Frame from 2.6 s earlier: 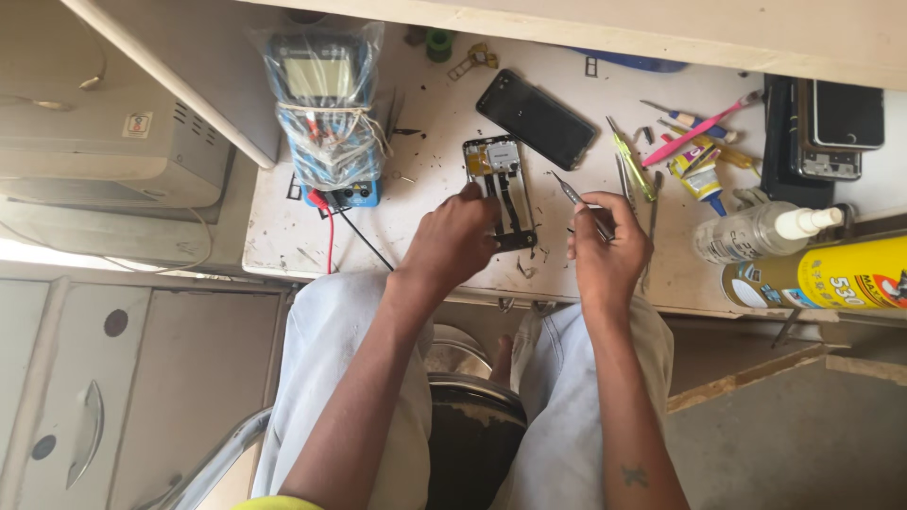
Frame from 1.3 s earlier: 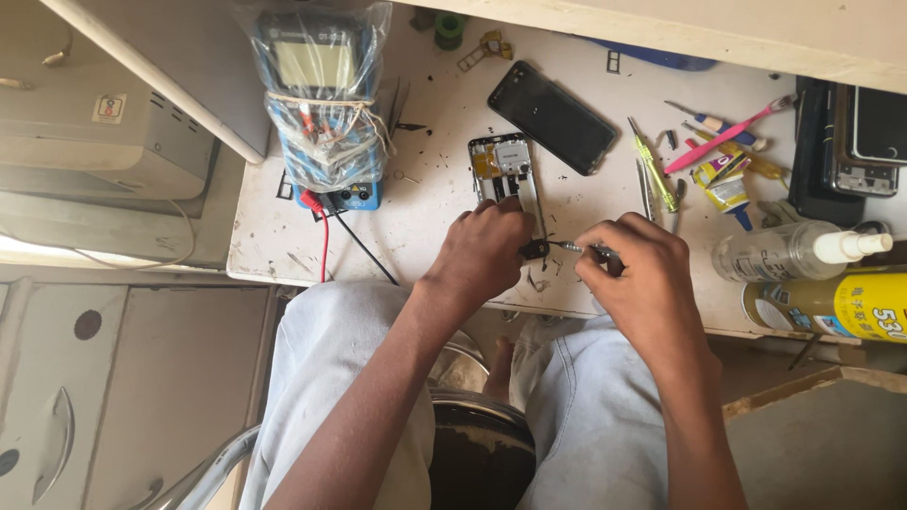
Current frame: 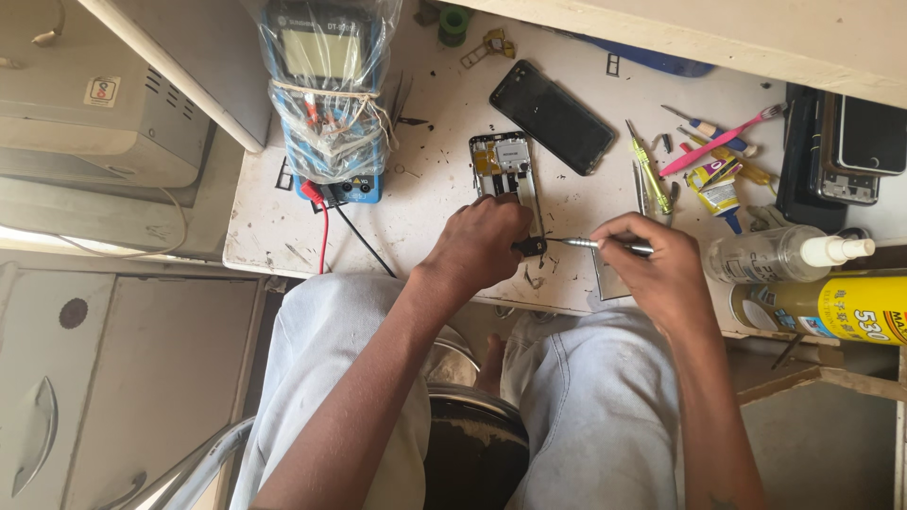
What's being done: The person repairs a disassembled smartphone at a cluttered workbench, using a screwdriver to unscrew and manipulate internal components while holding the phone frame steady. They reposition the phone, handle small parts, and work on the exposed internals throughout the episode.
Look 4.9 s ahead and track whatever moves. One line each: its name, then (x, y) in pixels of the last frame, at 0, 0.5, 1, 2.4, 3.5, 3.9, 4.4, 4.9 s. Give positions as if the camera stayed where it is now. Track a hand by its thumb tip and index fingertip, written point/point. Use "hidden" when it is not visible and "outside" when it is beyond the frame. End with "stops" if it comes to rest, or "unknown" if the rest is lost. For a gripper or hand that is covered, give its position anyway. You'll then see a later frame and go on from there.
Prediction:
silver precision screwdriver: (601, 245) (559, 233) (549, 226) (561, 239) (561, 232) stops
right hand: (601, 247)/(594, 237) (559, 232)/(588, 230) (546, 212)/(552, 207) (558, 239)/(582, 215) (557, 226)/(577, 216) (541, 234)/(567, 211) (542, 232)/(569, 202) (545, 237)/(563, 208)

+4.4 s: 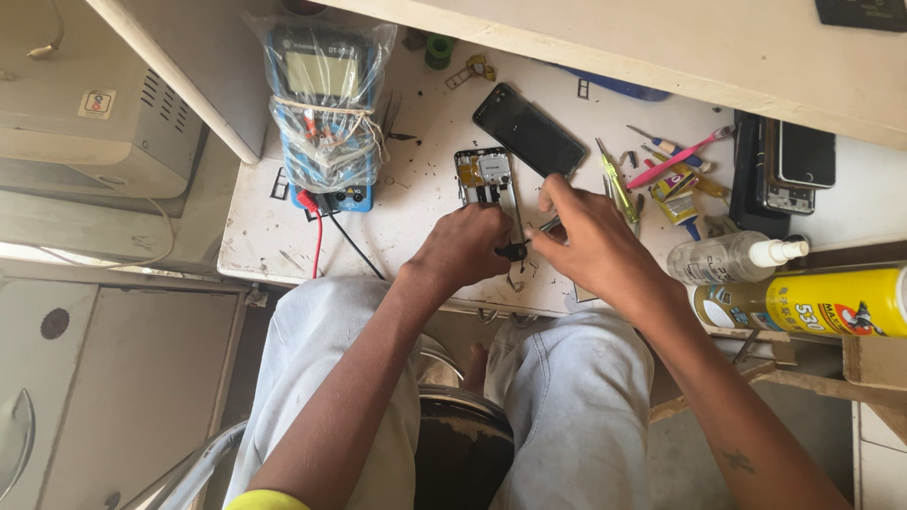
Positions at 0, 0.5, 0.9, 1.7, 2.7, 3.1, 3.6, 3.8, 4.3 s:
left hand: (500, 261)/(497, 245) (498, 263)/(495, 247) (497, 264)/(495, 246) (497, 265)/(490, 246) (499, 270)/(498, 249) (504, 275)/(501, 254) stops
right hand: (528, 231)/(551, 205) (531, 235)/(547, 209) (538, 239)/(549, 219) (532, 228)/(550, 219) (538, 222)/(546, 213) (542, 227)/(539, 218) (549, 236)/(558, 226) (547, 224)/(560, 220) (541, 238)/(568, 225)

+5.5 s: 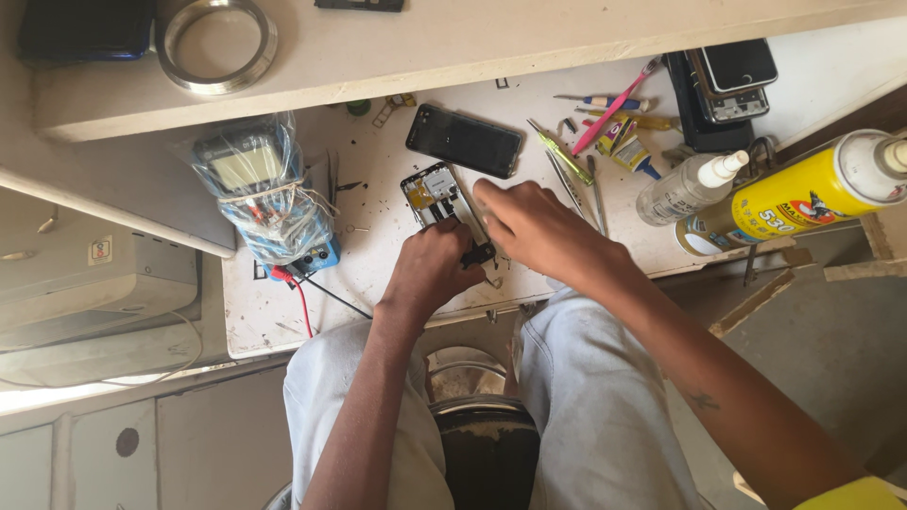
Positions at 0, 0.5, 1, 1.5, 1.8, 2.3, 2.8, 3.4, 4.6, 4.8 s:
silver precision screwdriver: hidden (492, 233) (496, 223) (497, 221) (510, 224) (533, 224) (527, 225) (536, 227) (533, 280) (529, 279)
left hand: (476, 272)/(463, 250) (473, 271)/(461, 251) (473, 270)/(460, 252) (475, 270)/(458, 251) (474, 269)/(459, 253) (476, 262)/(465, 250) (474, 268)/(464, 255) (477, 270)/(467, 249) (483, 338)/(470, 345) (490, 330)/(472, 325)
right hand: (487, 218)/(493, 204) (498, 220)/(512, 219) (490, 226)/(501, 209) (496, 225)/(495, 208) (503, 230)/(511, 214) (530, 219)/(539, 219) (522, 227)/(527, 218) (534, 226)/(539, 220) (542, 276)/(546, 273) (538, 275)/(543, 278)

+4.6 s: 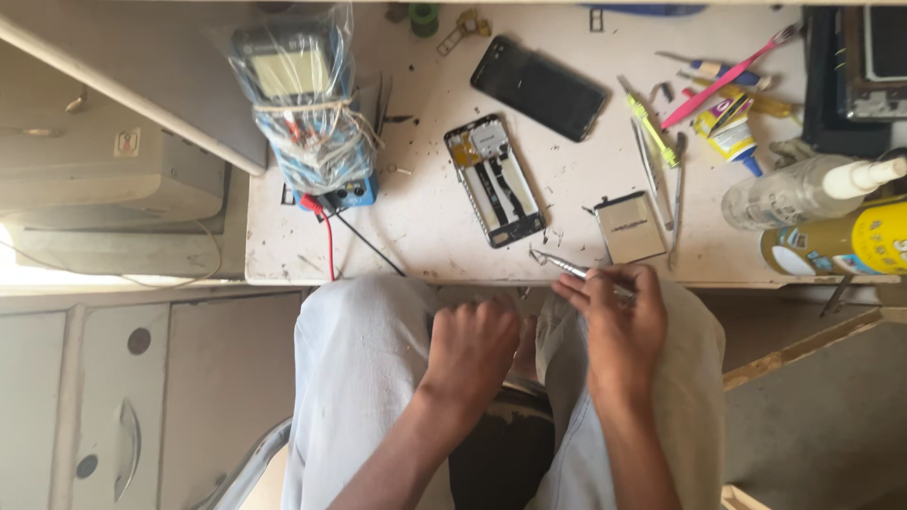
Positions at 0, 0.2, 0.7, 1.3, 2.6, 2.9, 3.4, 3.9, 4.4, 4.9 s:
silver precision screwdriver: (584, 275) (579, 272) (582, 267) (568, 240) hidden hidden hidden hidden (524, 228) (546, 227)
left hand: (511, 327)/(496, 331) (520, 319)/(501, 309) (491, 257)/(475, 251) (503, 307)/(503, 228) (494, 295)/(505, 236) (493, 294)/(507, 240) (490, 294)/(505, 244) (490, 292)/(506, 242) (497, 306)/(502, 238) (496, 285)/(495, 249)
right hand: (595, 273)/(601, 271) (590, 270)/(595, 275) (593, 264)/(599, 269) (563, 239)/(577, 231) (523, 238)/(513, 225) (520, 216)/(539, 209) (537, 214)/(556, 223) (537, 220)/(556, 228) (504, 234)/(515, 203) (521, 215)/(540, 207)

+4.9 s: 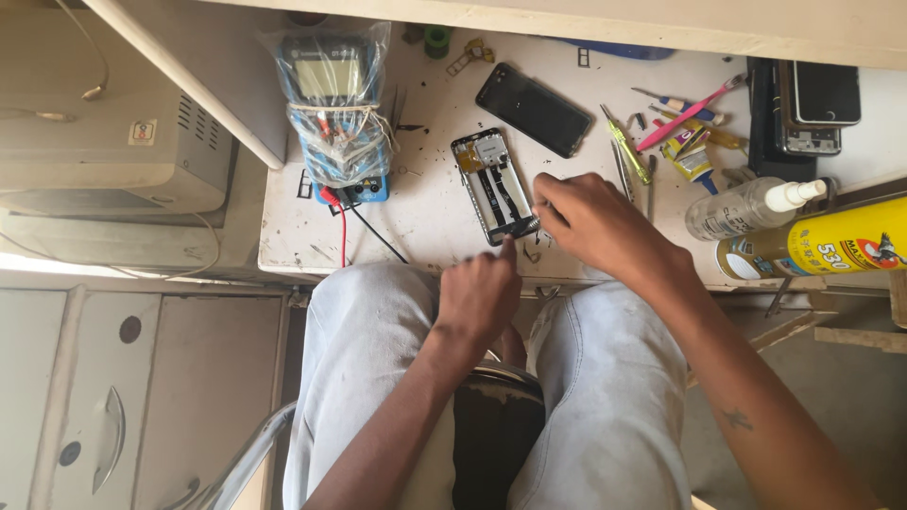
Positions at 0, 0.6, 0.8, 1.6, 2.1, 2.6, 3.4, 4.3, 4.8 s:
silver precision screwdriver: (552, 220) (570, 222) (580, 227) (569, 224) (553, 220) (538, 215) (560, 219) (594, 226) (593, 256)
left hand: (501, 273)/(501, 243) (510, 242)/(511, 234) stops
right hand: (534, 209)/(549, 203) (564, 215)/(571, 217) (565, 218)/(583, 217) (557, 220)/(571, 204) (539, 227)/(551, 211) (545, 211)/(558, 214) (552, 226)/(558, 204) (595, 222)/(598, 219) (602, 253)/(602, 254)

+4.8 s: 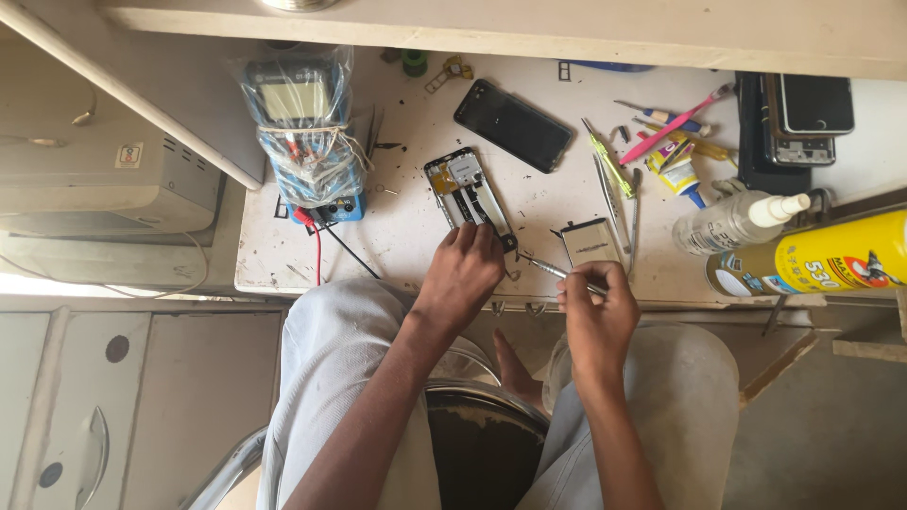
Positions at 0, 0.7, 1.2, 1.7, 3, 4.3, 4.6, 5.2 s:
silver precision screwdriver: (565, 276) (565, 271) (570, 273) (565, 263) (535, 244) (502, 224) (486, 233) (505, 224)
left hand: (481, 261)/(484, 250) (483, 264)/(485, 256) (484, 271)/(487, 259) (488, 264)/(491, 252) (502, 319)/(498, 253) stops
right hand: (575, 273)/(575, 274) (575, 271)/(574, 270) (576, 273)/(580, 269) (557, 265)/(565, 255) (536, 250)/(540, 238) (492, 234)/(501, 222) (498, 237)/(491, 235) (493, 239)/(502, 213)

